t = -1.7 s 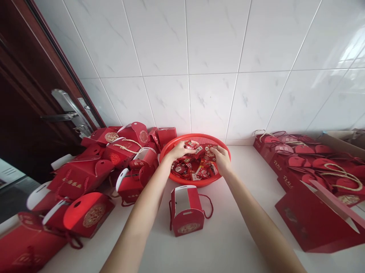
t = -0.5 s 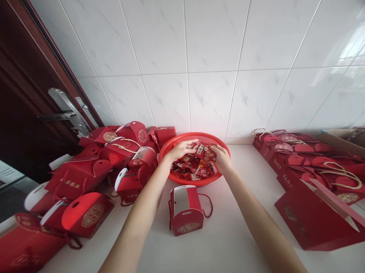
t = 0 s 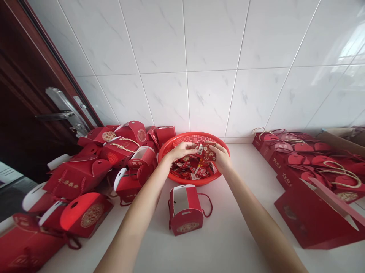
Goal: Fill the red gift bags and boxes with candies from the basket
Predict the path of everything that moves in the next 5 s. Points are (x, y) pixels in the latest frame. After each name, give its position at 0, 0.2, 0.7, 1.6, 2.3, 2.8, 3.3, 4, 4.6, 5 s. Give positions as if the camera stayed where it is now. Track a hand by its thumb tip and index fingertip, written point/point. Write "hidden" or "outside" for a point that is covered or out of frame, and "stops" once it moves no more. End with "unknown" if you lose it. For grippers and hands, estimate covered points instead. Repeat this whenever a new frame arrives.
red gift box with cord handles: (186, 209) (186, 209) (186, 209) (186, 209) (186, 209) (186, 209) (191, 211) (200, 213) (202, 210) (202, 209)
handful of red wrapped candies: (206, 152) (206, 152) (204, 151) (209, 148) (206, 154) (200, 164) (182, 196) (194, 199) (204, 191) (202, 194)
left hand: (200, 153)/(201, 150) (200, 153)/(201, 150) (201, 152)/(198, 150) (194, 173)/(197, 169) (189, 171)/(193, 163) (183, 191)/(181, 194) (176, 193)/(182, 196) (187, 216)/(191, 196) (189, 214)/(197, 187) (188, 213)/(198, 186)
right hand: (208, 146)/(206, 142) (208, 145)/(205, 141) (205, 146)/(206, 147) (210, 140)/(211, 143) (205, 142)/(207, 146) (199, 149)/(200, 153) (176, 179)/(180, 182) (184, 184)/(192, 187) (201, 178)/(200, 188) (198, 188)/(191, 198)

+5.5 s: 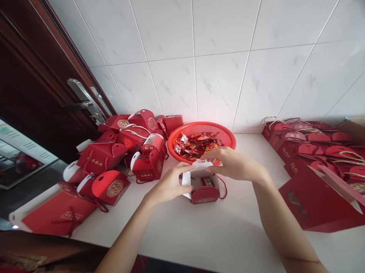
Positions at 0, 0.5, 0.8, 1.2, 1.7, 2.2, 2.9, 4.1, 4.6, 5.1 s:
red gift box with cord handles: (203, 186) (195, 186) (192, 188) (196, 192) (201, 194) (202, 191) (204, 188) (307, 148) outside outside
left hand: (191, 187)/(196, 166) (185, 178)/(185, 168) (187, 173)/(184, 168) (179, 173)/(187, 165) (193, 182)/(194, 177) (195, 186)/(194, 177) (200, 177)/(197, 168) (227, 158)/(230, 143) (206, 148)/(206, 136) (211, 155)/(210, 144)
right hand: (209, 168)/(198, 165) (202, 177)/(204, 182) (193, 196)/(195, 180) (202, 194)/(197, 186) (210, 188)/(210, 180) (214, 186)/(213, 179) (223, 169)/(227, 169) outside outside outside

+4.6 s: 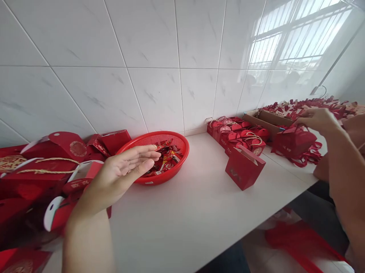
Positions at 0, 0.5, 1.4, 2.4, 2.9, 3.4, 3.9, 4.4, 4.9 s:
red gift box with cord handles: (294, 143) (294, 134) hidden hidden hidden hidden hidden hidden hidden
red gift box with rounded flaps: (14, 209) (14, 209) (14, 209) outside (169, 201) (154, 200) (156, 204) (161, 217) (170, 204)
left hand: (157, 161)/(156, 148) (163, 166)/(163, 155) (161, 168)/(165, 156) outside (153, 174)/(148, 163) (148, 185)/(157, 180) (142, 213)/(152, 183) (134, 226)/(144, 188) (140, 222)/(153, 200)
right hand: (293, 122)/(298, 120) (271, 129)/(271, 128) (209, 138)/(208, 133) (173, 170)/(170, 171) (167, 173)/(176, 169) (161, 204)/(152, 200) (156, 215)/(149, 203) (160, 221)/(159, 201) (185, 186)/(169, 185)

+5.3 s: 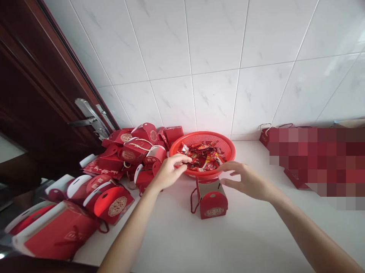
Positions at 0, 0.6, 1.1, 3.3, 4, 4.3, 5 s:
left hand: (186, 165)/(193, 161) (191, 160)/(193, 158) (198, 161)/(194, 156) (198, 156)/(200, 151) (196, 154)/(197, 152) (196, 155)/(197, 152) (200, 147)/(205, 138)
right hand: (220, 179)/(214, 173) (209, 149)/(208, 150) stops

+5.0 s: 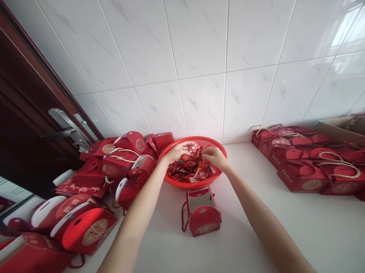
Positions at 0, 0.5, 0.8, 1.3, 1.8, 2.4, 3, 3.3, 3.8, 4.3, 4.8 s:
handful of red wrapped candies: (194, 149) (198, 154) (198, 154) (198, 153) (197, 153) (198, 153) (201, 153) stops
left hand: (190, 155)/(196, 145) (197, 162)/(200, 155) (200, 163)/(199, 159) (201, 163)/(201, 161) (194, 154)/(198, 150) (198, 154)/(198, 155) (190, 158)/(192, 160) (188, 166)/(191, 165) (191, 169)/(193, 158) (184, 157)/(186, 150) (192, 162)/(189, 166)

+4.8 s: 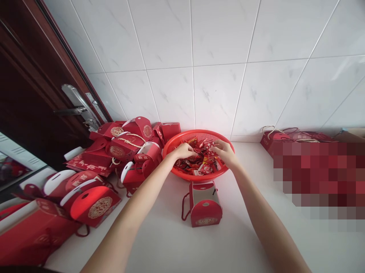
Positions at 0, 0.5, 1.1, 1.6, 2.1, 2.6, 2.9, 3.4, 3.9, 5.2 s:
left hand: (197, 155)/(193, 158) (189, 167)/(196, 164) (192, 170)/(194, 167) (188, 171)/(192, 170) (191, 170)/(194, 168) (202, 155)/(202, 149) (199, 152)/(202, 144) (198, 164)/(200, 163) (201, 158)/(198, 162) (195, 170)/(187, 167)
right hand: (210, 148)/(211, 146) (210, 148)/(210, 147) (209, 149)/(210, 147) (210, 148)/(210, 146) (210, 148)/(210, 146) (211, 148)/(210, 146) (210, 148)/(210, 146) (210, 148)/(211, 146) (210, 147)/(211, 147) (212, 139)/(213, 143)

